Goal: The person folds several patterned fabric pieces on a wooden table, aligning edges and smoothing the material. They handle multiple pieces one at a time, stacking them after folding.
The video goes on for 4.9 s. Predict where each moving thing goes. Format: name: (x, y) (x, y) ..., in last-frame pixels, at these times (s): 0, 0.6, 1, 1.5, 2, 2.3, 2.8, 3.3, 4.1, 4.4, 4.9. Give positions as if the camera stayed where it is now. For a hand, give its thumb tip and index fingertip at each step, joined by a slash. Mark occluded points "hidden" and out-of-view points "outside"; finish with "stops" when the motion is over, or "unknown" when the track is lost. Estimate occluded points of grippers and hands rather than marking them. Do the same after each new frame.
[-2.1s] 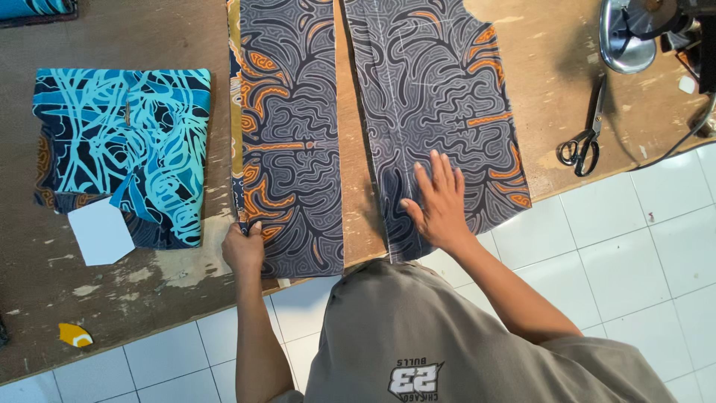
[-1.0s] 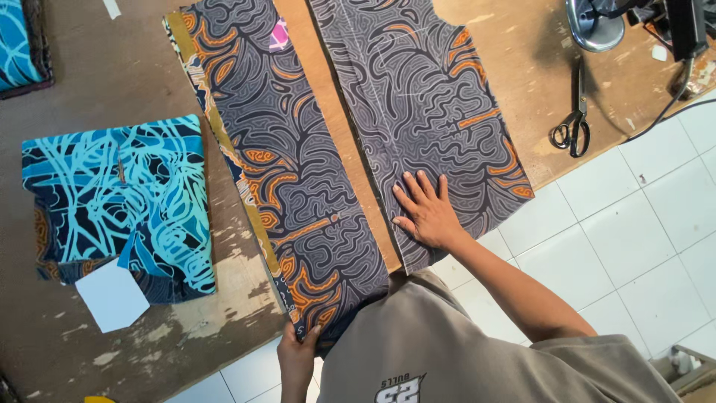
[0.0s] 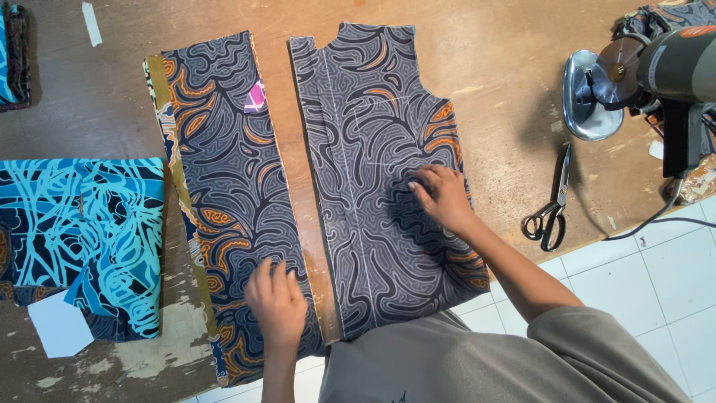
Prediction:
grey patterned shirt-front fabric stack: (386, 185) (386, 185) (406, 174) (404, 164) (408, 173) (411, 188) (404, 138) (401, 162) (397, 160) (400, 158) (404, 159)
left hand: (290, 276)/(281, 262) (374, 138)/(367, 120) (376, 139)/(368, 118) (376, 140)/(367, 117) (388, 147)/(379, 140) (385, 147)/(382, 139) (375, 150)/(366, 131) (373, 142)/(366, 123) (332, 110)/(311, 107) (332, 105)/(319, 106) (325, 95)/(311, 85)
right hand: (413, 188)/(416, 174) (400, 70)/(403, 54) (377, 57)/(377, 38) (372, 46)/(374, 38) (403, 118)/(384, 103) (409, 165)/(394, 149) (372, 25)/(361, 13) (373, 123)/(377, 120) (378, 122)/(377, 121) (374, 118)/(377, 116) (412, 61)/(412, 49)

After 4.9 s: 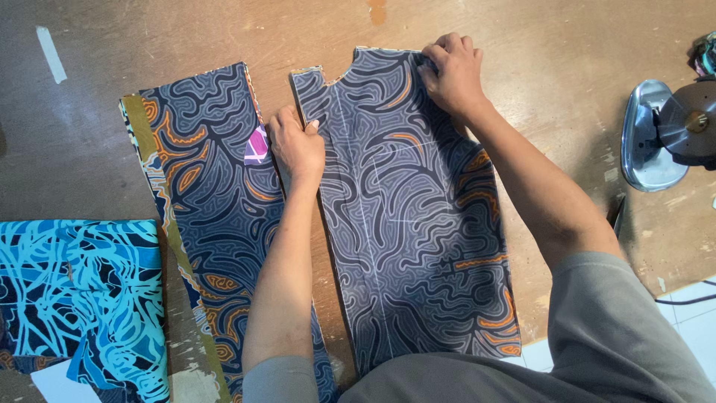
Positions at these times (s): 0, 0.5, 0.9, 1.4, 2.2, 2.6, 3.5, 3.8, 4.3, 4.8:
left hand: (315, 123)/(296, 113) (312, 107)/(301, 107) (311, 103)/(302, 109) (308, 103)/(301, 100) (313, 84)/(310, 69) (313, 84)/(313, 76) (308, 80)/(303, 70) (307, 81)/(304, 70) (305, 87)/(304, 76) (309, 99)/(312, 87)
right hand: (424, 71)/(425, 56) (418, 65)/(423, 58) (416, 64)/(422, 60) (416, 61)/(422, 58) stops

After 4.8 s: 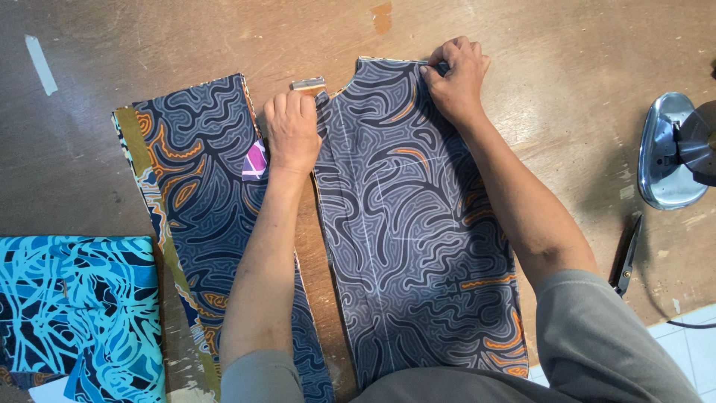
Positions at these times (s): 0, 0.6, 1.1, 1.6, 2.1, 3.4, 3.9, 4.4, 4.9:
grey patterned shirt-front fabric stack: (416, 224) (416, 225) (418, 228) (417, 230) (412, 233) (407, 235) (409, 236) (398, 234) (402, 236)
left hand: (308, 117)/(311, 107) (316, 111)/(315, 100) (323, 99)/(314, 92) (314, 101)/(314, 86) (307, 132)/(296, 109) (307, 144)/(294, 107) (303, 146)/(297, 108) (357, 210)/(357, 191) (374, 211)/(366, 185)
right hand: (423, 72)/(431, 67) (423, 71)/(432, 68) (425, 72)/(433, 69) (424, 73)/(433, 69) (338, 152)/(337, 140) (325, 138)/(319, 123) (325, 138)/(316, 123) (325, 143)/(292, 127) (332, 145)/(319, 132)

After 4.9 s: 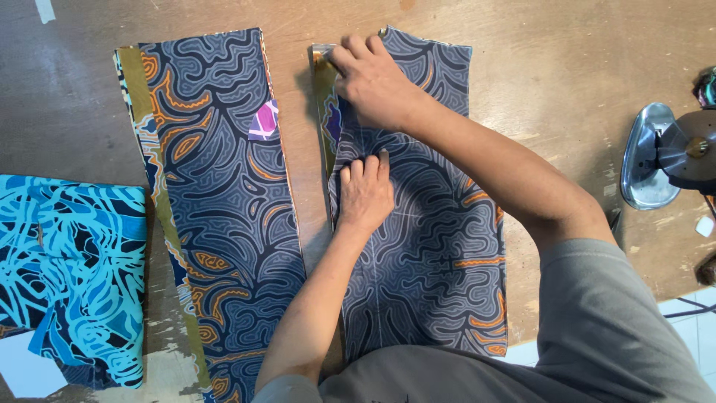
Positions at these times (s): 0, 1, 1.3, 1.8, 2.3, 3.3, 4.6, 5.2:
grey patterned shirt-front fabric stack: (418, 201) (420, 203) (421, 204) (420, 199) (424, 199) (425, 198) (429, 266) (429, 266)
left hand: (388, 179)/(383, 151) (390, 213)/(389, 205) (394, 184)/(388, 165) (393, 186)/(384, 164) (414, 261)/(403, 238) (385, 178)/(379, 149) (359, 322)/(352, 300) (378, 315)/(375, 290)
right hand: (359, 104)/(347, 89) (368, 240)/(352, 214) (408, 221)/(382, 177) (418, 205)/(407, 189) (418, 219)/(408, 191) (400, 166)/(386, 146) (448, 274)/(464, 252) (510, 253)/(527, 234)

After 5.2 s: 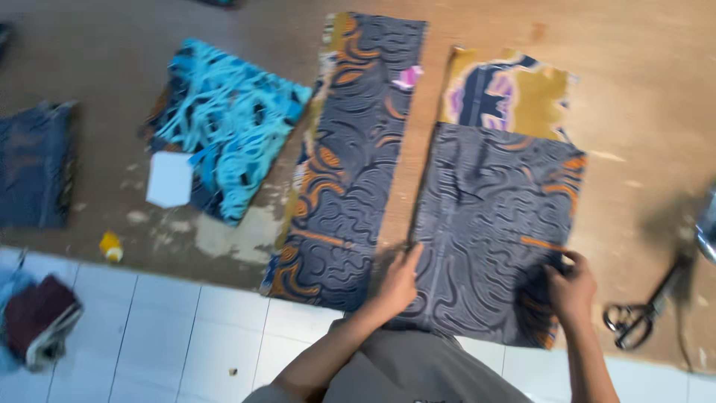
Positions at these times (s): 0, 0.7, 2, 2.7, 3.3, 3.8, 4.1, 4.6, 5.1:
small white tailor's chalk: hidden hidden hidden hidden hidden outside outside outside (135, 397)
left hand: (412, 276)/(419, 243) (340, 308)/(338, 289) outside outside outside outside outside outside (67, 272)/(75, 265)
right hand: (548, 267)/(566, 254) (403, 247)/(400, 226) outside outside outside outside outside outside (126, 401)/(143, 394)

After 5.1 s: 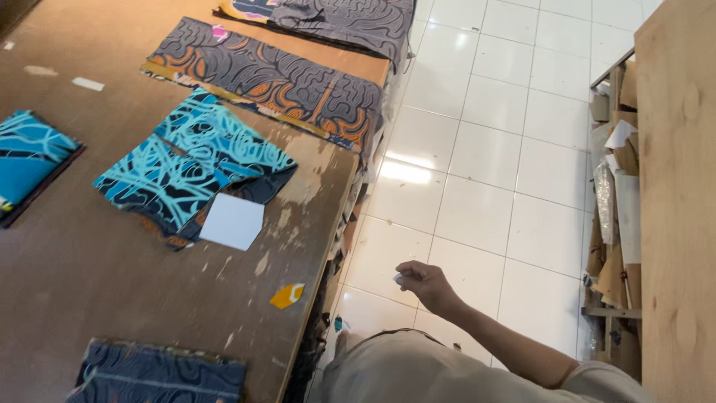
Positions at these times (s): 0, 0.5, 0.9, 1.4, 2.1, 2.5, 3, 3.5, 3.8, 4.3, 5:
grey patterned shirt-front fabric stack: (330, 17) (330, 17) (330, 17) (330, 17) outside outside outside outside outside outside (375, 3)
small white tailor's chalk: (398, 278) (438, 168) (452, 88) outside outside outside outside hidden hidden hidden outside
left hand: (262, 367)/(257, 356) (345, 159)/(346, 147) (396, 63)/(395, 53) (377, 9)/(368, 1) outside outside outside outside outside (362, 10)/(355, 14) (368, 7)/(359, 14)
right hand: (399, 281)/(398, 274) (437, 168)/(436, 168) (454, 83)/(454, 87) outside outside outside outside outside outside outside outside

